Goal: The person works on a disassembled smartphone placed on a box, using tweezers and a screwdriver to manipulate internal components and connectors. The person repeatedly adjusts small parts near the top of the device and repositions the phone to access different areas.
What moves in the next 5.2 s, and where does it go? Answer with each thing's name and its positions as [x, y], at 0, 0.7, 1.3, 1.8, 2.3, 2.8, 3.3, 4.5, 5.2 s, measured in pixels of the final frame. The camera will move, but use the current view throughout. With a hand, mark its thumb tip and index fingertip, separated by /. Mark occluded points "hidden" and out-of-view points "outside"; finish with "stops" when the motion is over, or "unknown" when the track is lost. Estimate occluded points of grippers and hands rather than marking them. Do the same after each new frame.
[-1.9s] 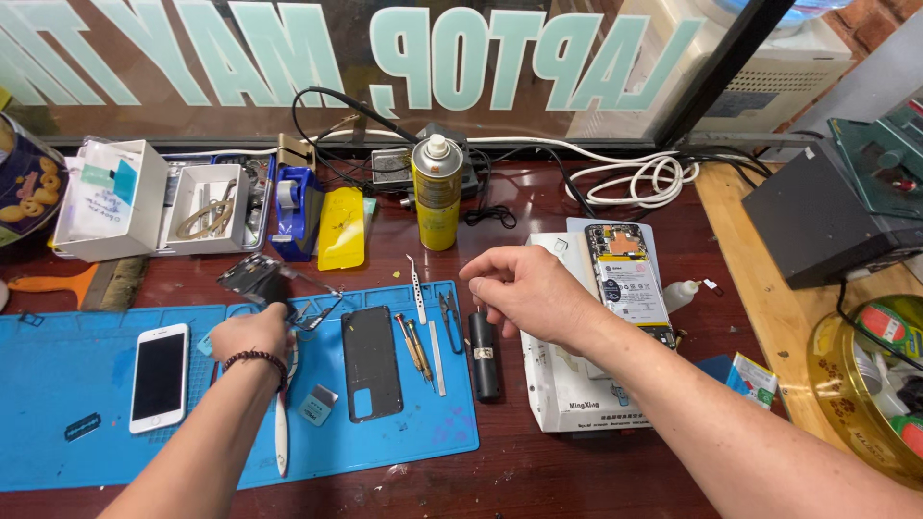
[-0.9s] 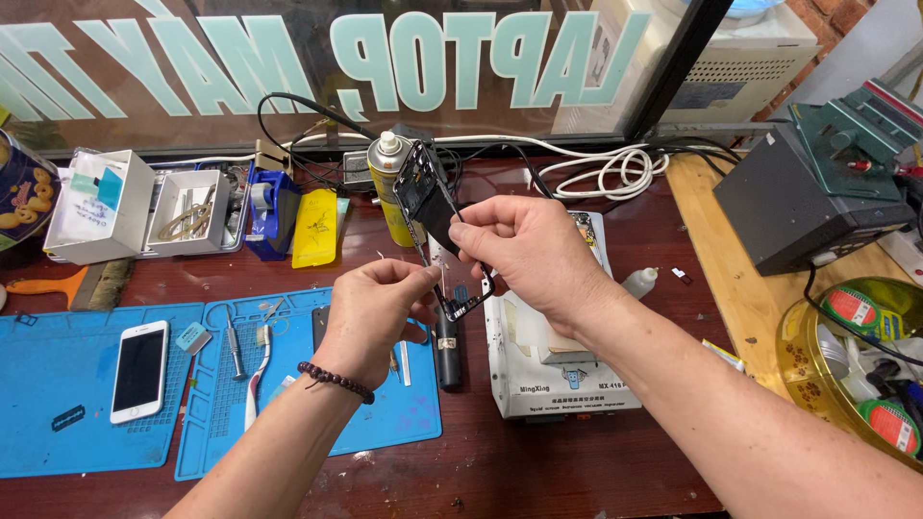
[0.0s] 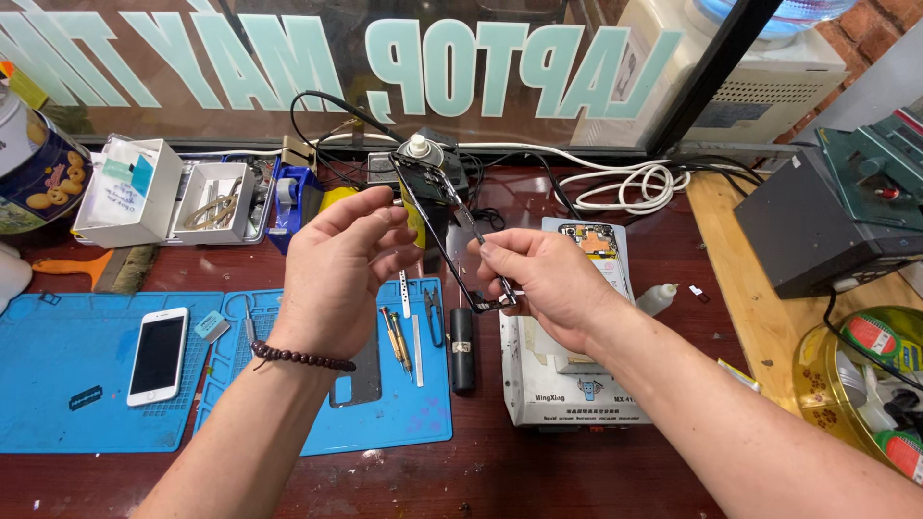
black plastic phone midframe: [456, 231] [447, 213] [450, 219] [448, 224] [443, 227] [444, 234] [444, 234] [456, 240] [503, 218]
left hand: [385, 211]/[392, 190] [403, 226]/[403, 209] [394, 230]/[403, 216] [399, 228]/[406, 220] [401, 225]/[406, 221] [409, 225]/[412, 225] [406, 227]/[412, 226] [427, 237]/[425, 230] [471, 236]/[471, 233]
right hand: [483, 249]/[470, 253] [470, 240]/[462, 230] [458, 256]/[451, 240] [453, 259]/[446, 246] [447, 263]/[443, 246] [447, 271]/[443, 252] [447, 270]/[443, 254] [461, 259]/[461, 246] [506, 241]/[498, 243]

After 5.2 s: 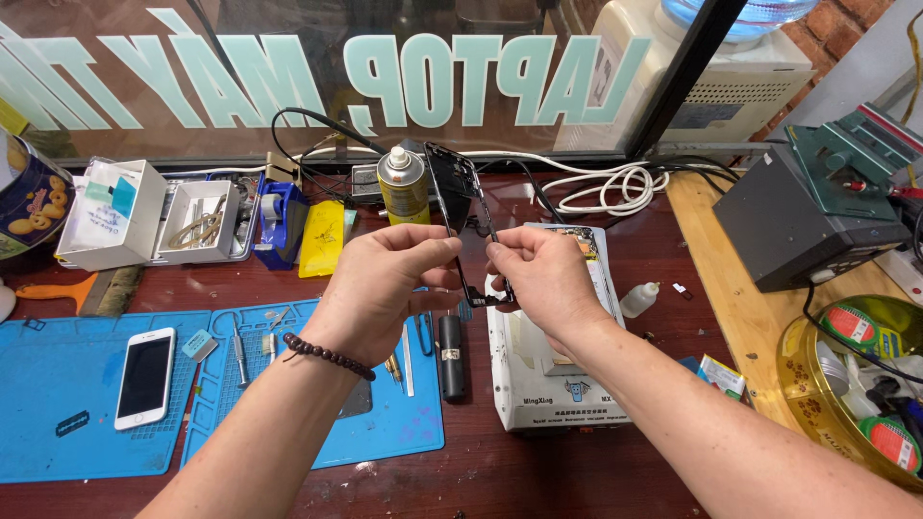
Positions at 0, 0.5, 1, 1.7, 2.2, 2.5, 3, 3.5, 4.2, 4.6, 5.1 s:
black plastic phone midframe: [470, 226] [470, 224] [467, 225] [283, 326] [293, 327] stops
opened smartphone with exposed battery: [583, 278] [583, 278] [583, 278] [583, 278] [571, 285] [573, 284] [591, 280] [645, 234] [600, 228] [585, 234] [585, 237]
left hand: [452, 244]/[453, 241] [462, 247]/[453, 243] [450, 252]/[447, 248] [267, 343]/[266, 347] [318, 286]/[307, 286] [512, 251]/[513, 255] [523, 232]/[520, 256] [541, 279]/[546, 267] [575, 228]/[570, 218] [544, 226]/[552, 218] [540, 229]/[547, 223]
right hand: [488, 248]/[481, 250] [486, 248]/[479, 250] [487, 243]/[488, 239] [467, 268]/[466, 260] [541, 299]/[581, 243] [538, 301]/[572, 246] [552, 280]/[587, 221] [653, 228]/[597, 203] [570, 250]/[618, 172] [594, 242]/[576, 233] [592, 246]/[576, 238]

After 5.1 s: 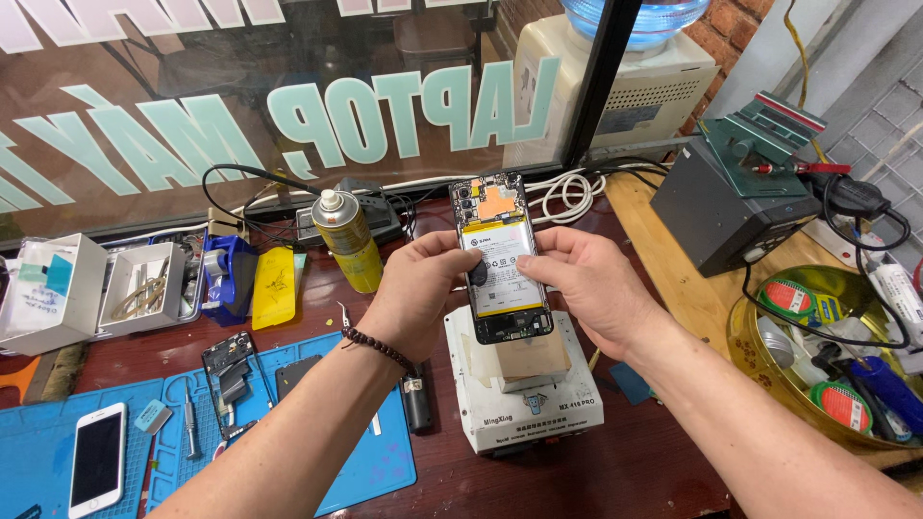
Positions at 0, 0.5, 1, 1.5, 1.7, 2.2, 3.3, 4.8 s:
opened smartphone with exposed battery: [500, 257] [495, 287] [493, 294] [489, 298] [492, 300] [493, 309] [513, 312] [515, 308]
left hand: [475, 250]/[483, 243] [486, 235]/[486, 238] [494, 239]/[494, 242] [488, 241]/[488, 246] [484, 245]/[486, 250] [485, 263]/[486, 258] [482, 299]/[476, 278] [493, 294]/[505, 272]
right hand: [524, 260]/[511, 254] [517, 240]/[506, 245] [503, 225]/[502, 229] [503, 236]/[499, 238] [506, 237]/[500, 238] [523, 244]/[507, 246] [528, 283]/[530, 273] [535, 281]/[514, 246]

